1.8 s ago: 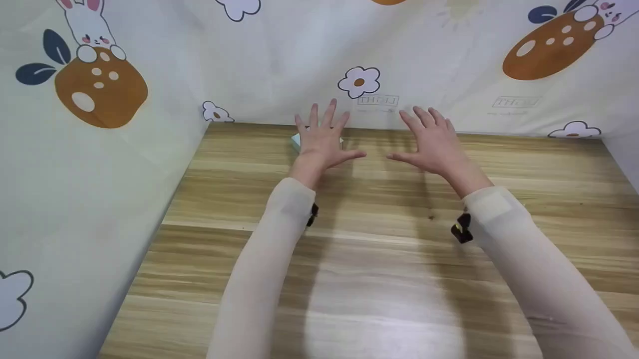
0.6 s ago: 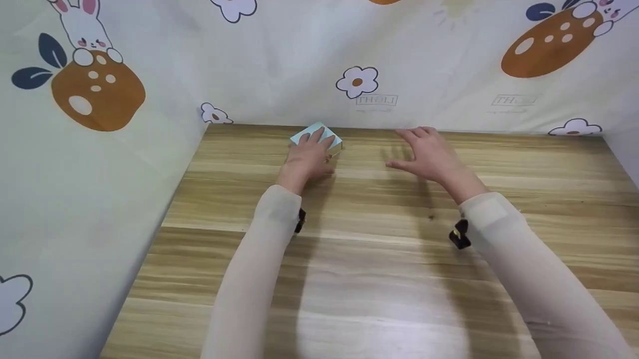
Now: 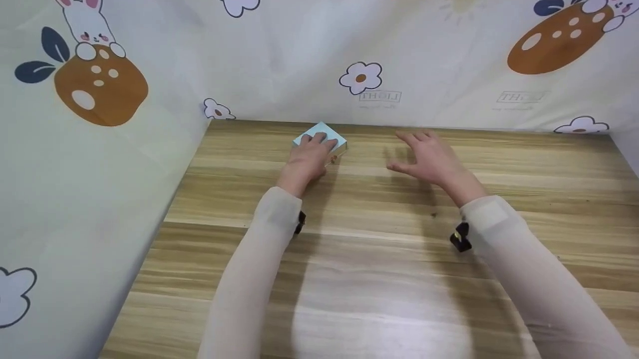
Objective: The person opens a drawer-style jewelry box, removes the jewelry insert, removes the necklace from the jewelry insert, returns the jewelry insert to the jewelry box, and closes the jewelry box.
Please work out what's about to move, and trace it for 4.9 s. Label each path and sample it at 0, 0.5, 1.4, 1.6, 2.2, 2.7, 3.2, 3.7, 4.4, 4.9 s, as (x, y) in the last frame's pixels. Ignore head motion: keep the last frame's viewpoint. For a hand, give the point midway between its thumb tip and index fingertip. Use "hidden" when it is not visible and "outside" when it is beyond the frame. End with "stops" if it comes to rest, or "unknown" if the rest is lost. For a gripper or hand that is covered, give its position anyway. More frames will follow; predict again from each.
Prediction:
light blue drawer-style jewelry box: (321, 141) (331, 159) (331, 166) (333, 168) (334, 174) (338, 178) stops
left hand: (327, 157) (330, 166) (331, 167) (333, 169) (338, 175) (343, 179) stops

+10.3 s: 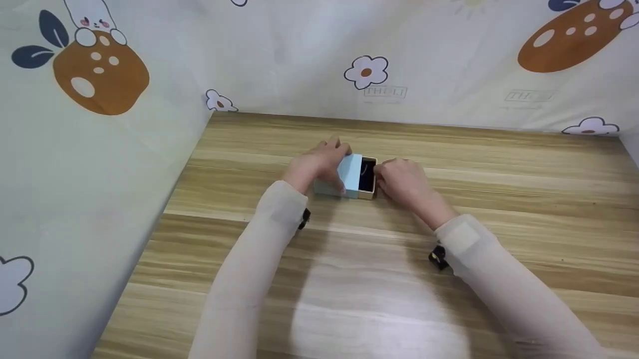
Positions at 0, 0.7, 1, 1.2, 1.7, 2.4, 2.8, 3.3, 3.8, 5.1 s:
right hand: (378, 182) (379, 183) (383, 183) (384, 183) (385, 183) (387, 185) (388, 185) (389, 186) (391, 185) (396, 187)

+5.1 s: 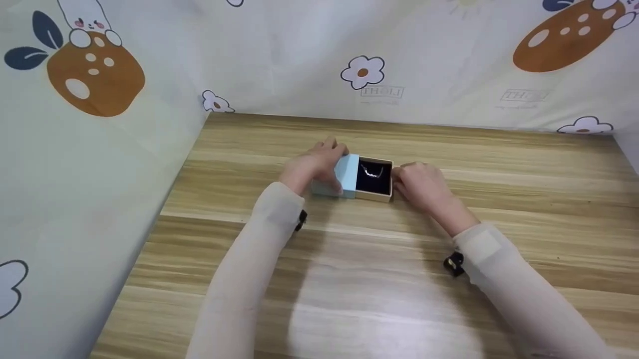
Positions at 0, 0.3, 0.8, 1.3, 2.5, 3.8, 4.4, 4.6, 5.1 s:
right hand: (393, 187) (397, 185) (396, 177) (385, 170) (367, 177) (365, 175) (376, 164) (378, 163) (382, 159)

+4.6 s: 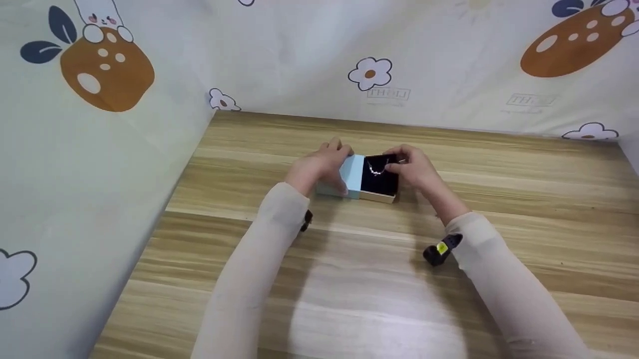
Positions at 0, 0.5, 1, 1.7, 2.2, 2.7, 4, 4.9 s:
black foam jewelry insert: (379, 175) (382, 172) (386, 162) (389, 146) (390, 128) (385, 107) (388, 108) (379, 109)
silver necklace: (376, 172) (381, 167) (385, 158) (387, 143) (389, 126) (384, 107) (388, 121) (386, 117)
left hand: (346, 177) (348, 176) (358, 159) (363, 145) (372, 127) (367, 112) (374, 121) (362, 118)
right hand: (383, 165) (387, 160) (391, 150) (395, 133) (395, 112) (417, 98) (389, 114) (391, 116)

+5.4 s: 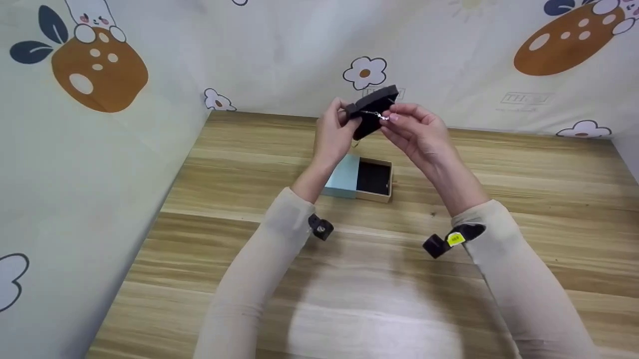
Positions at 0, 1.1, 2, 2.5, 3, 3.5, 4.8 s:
black foam jewelry insert: (371, 110) (367, 123) (371, 133) stops
silver necklace: (382, 117) (387, 114) (400, 103) (413, 100) (445, 94) (479, 94) (529, 114)
left hand: (354, 118) (349, 126) (352, 134) stops
right hand: (387, 115) (392, 111) (405, 101) (420, 96) (453, 90) (488, 92) (537, 109)

